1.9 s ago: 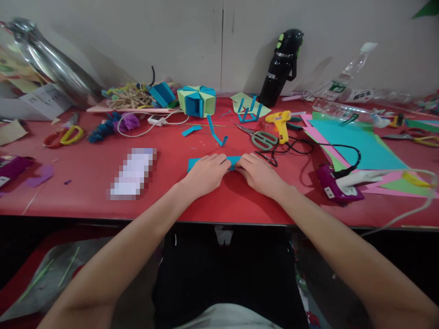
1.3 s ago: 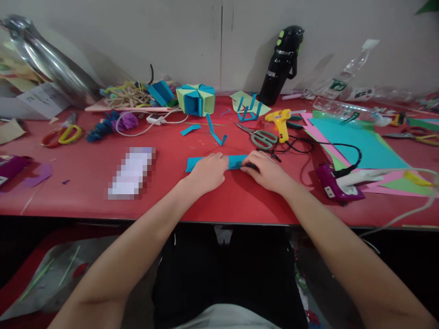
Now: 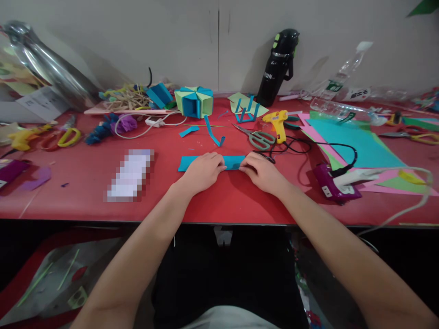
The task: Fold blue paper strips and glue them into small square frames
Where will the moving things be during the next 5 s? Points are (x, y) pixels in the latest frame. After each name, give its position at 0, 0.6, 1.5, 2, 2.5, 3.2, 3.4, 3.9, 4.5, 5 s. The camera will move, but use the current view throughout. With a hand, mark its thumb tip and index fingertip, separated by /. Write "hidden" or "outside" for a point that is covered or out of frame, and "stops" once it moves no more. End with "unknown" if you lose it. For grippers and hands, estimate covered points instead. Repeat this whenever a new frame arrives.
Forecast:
left hand: (224, 166)/(222, 169) (223, 166)/(224, 169) (235, 175)/(227, 170) (233, 170)/(231, 172) (235, 170)/(233, 166) (234, 168)/(233, 167) (234, 169)/(234, 164) (232, 168)/(230, 164) (214, 170)/(212, 171) (212, 171)/(212, 174)
right hand: (241, 167)/(243, 171) (244, 166)/(240, 167) (238, 169)/(237, 168) (241, 166)/(237, 168) (244, 167)/(237, 167) (241, 168)/(238, 167) (244, 167)/(238, 167) (239, 169)/(237, 167) (239, 169)/(236, 168) (227, 172)/(232, 172)

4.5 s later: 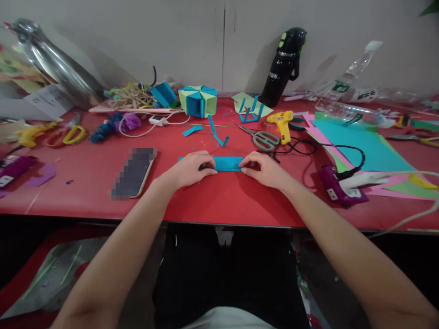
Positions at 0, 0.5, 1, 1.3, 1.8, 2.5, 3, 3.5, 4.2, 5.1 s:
left hand: (217, 170)/(215, 171) (216, 170)/(216, 174) (213, 171)/(210, 171) (205, 171)/(200, 172) (196, 173)/(191, 174) (189, 172)/(187, 173) (186, 172)/(182, 170) (186, 175)/(191, 178) (195, 177)/(198, 182) (189, 172)/(200, 172)
right hand: (243, 169)/(240, 169) (231, 172)/(236, 172) (224, 173)/(227, 170) (224, 173)/(226, 170) (223, 172)/(226, 170) (224, 173)/(226, 170) (223, 173)/(226, 170) (225, 172)/(224, 170) (226, 174)/(225, 178) (228, 167)/(219, 169)

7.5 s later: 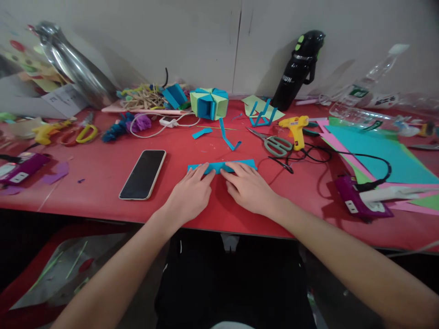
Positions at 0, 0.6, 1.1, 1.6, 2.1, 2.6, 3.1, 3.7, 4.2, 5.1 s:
left hand: (207, 185)/(215, 172) (205, 183)/(215, 173) (198, 177)/(209, 175) (193, 169)/(207, 170) (208, 182)/(217, 168) (201, 185)/(204, 170) (188, 174)/(201, 170) (190, 169)/(202, 166) (202, 178)/(212, 165) (211, 180)/(213, 166)
right hand: (230, 183)/(222, 173) (254, 178)/(249, 176) (252, 175)/(245, 176) (252, 169)/(247, 170) (238, 180)/(228, 170) (257, 177)/(248, 173) (254, 172)/(246, 173) (253, 164)/(246, 165) (233, 179)/(220, 164) (252, 178)/(246, 165)

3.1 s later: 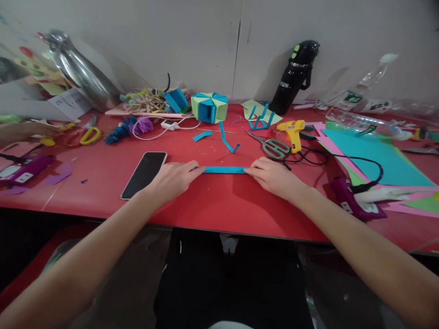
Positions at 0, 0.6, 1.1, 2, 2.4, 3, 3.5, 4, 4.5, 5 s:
long folded blue paper strip: (222, 170) (223, 168) (221, 169) (222, 168) (226, 168) (247, 178) (249, 174) (250, 164) (236, 148) (241, 176)
left hand: (188, 175)/(201, 172) (190, 171)/(201, 168) (202, 179)/(211, 167) (210, 182)/(212, 168) (206, 168)/(215, 167) (256, 178)/(250, 181) (256, 179)/(256, 173) (244, 171)/(249, 163) (214, 130)/(220, 134) (237, 151)/(235, 146)
right hand: (252, 173)/(244, 175) (251, 165)/(245, 167) (231, 181)/(219, 166) (250, 179)/(245, 167) (251, 166)/(249, 168) (271, 142)/(267, 148) (254, 159)/(254, 165) (264, 152)/(266, 145) (254, 162)/(255, 165) (241, 177)/(242, 181)

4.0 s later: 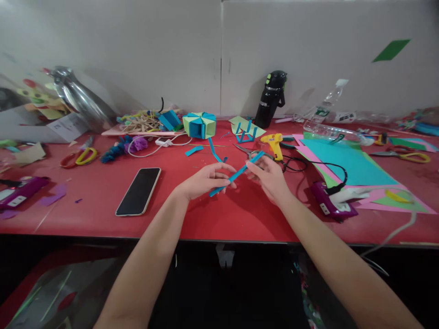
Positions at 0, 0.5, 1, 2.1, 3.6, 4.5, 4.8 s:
long folded blue paper strip: (237, 175) (223, 162) (230, 187) (223, 178) (216, 177) (218, 174) (219, 174)
yellow hot glue gun: (273, 143) (273, 143) (273, 143) (273, 141) (256, 155) (251, 157) (250, 157)
left hand: (231, 182)/(236, 174) (203, 148)/(209, 150) (224, 164)/(223, 160) (222, 166)/(221, 164) (217, 167)/(219, 159) (219, 161)/(217, 157) (217, 161)/(216, 157)
right hand: (247, 164)/(250, 157) (240, 173)/(243, 176) (229, 187)/(231, 191) (269, 150)/(276, 150) (248, 163)/(251, 167) (243, 166)/(242, 167) (242, 167)/(240, 166)

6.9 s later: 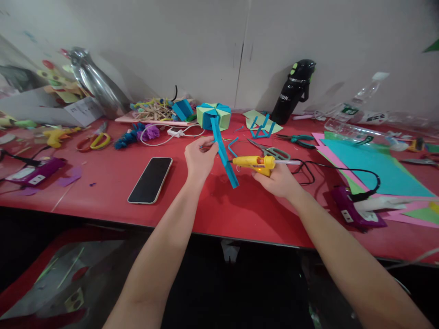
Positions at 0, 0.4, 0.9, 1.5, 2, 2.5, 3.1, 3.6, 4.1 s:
long folded blue paper strip: (224, 155) (219, 152) (214, 148) (203, 140) (217, 149) (233, 165) (230, 148) (227, 155) (230, 168)
yellow hot glue gun: (259, 164) (256, 165) (255, 167) (255, 169) (317, 134) (300, 142) stops
left hand: (218, 144)/(217, 139) (212, 141)/(211, 135) (207, 138)/(206, 133) (198, 133)/(196, 130) (211, 138)/(209, 135) (233, 151)/(229, 147) (219, 144)/(216, 142) (219, 151)/(204, 147) (228, 173)/(215, 176)
right hand: (255, 174)/(255, 176) (254, 175)/(253, 176) (254, 177)/(253, 178) (255, 179)/(258, 182) (300, 146)/(303, 142) (305, 145)/(320, 134) (253, 170)/(261, 157) (248, 166)/(248, 166) (249, 174)/(249, 176)

